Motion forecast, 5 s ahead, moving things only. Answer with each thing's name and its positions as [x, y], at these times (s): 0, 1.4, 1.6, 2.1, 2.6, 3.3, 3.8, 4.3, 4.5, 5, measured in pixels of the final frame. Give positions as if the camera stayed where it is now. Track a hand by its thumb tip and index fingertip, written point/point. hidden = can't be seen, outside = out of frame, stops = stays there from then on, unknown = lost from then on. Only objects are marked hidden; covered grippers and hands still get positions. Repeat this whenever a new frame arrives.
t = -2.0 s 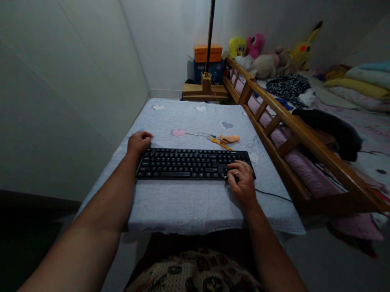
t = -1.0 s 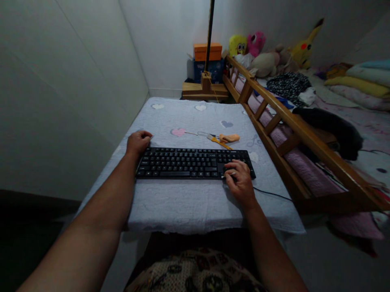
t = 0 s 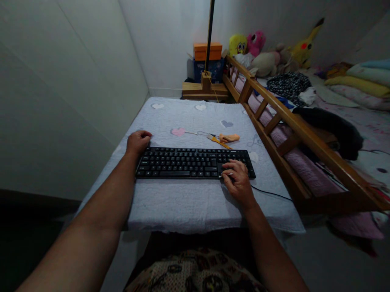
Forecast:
cotton swab: [228, 174] [229, 172] [229, 172] [233, 172] [233, 174] [238, 174] [237, 171] [237, 171] [238, 172] [240, 175]
right hand: [225, 174]/[220, 177] [226, 170]/[222, 172] [226, 171]/[221, 172] [229, 171]/[224, 173] [230, 172]/[225, 176] [235, 172]/[231, 175] [234, 170]/[231, 173] [234, 170]/[231, 173] [235, 171]/[231, 174] [237, 173]/[232, 176]

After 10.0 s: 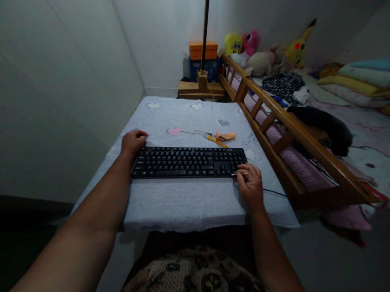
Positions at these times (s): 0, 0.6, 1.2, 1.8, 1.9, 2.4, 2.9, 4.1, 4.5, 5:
cotton swab: [241, 174] [245, 174] [242, 174] [250, 174] [250, 174] [245, 174] [249, 173] stops
right hand: [238, 172]/[234, 175] [243, 172]/[239, 175] [240, 172]/[236, 175] [248, 173]/[244, 174] [248, 173]/[245, 174] [243, 173]/[239, 175] [247, 173]/[244, 174] stops

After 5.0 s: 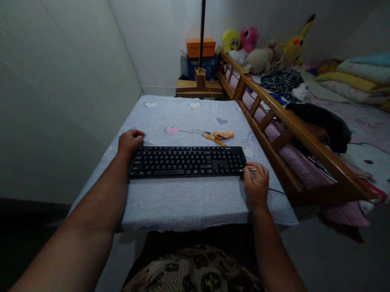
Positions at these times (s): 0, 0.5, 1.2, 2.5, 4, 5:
cotton swab: [249, 170] [247, 167] [246, 167] [241, 168] [238, 169] [237, 169]
right hand: [246, 169]/[243, 171] [245, 166]/[242, 168] [244, 167]/[240, 168] [239, 167]/[235, 168] [236, 167]/[231, 169] [235, 168]/[230, 170]

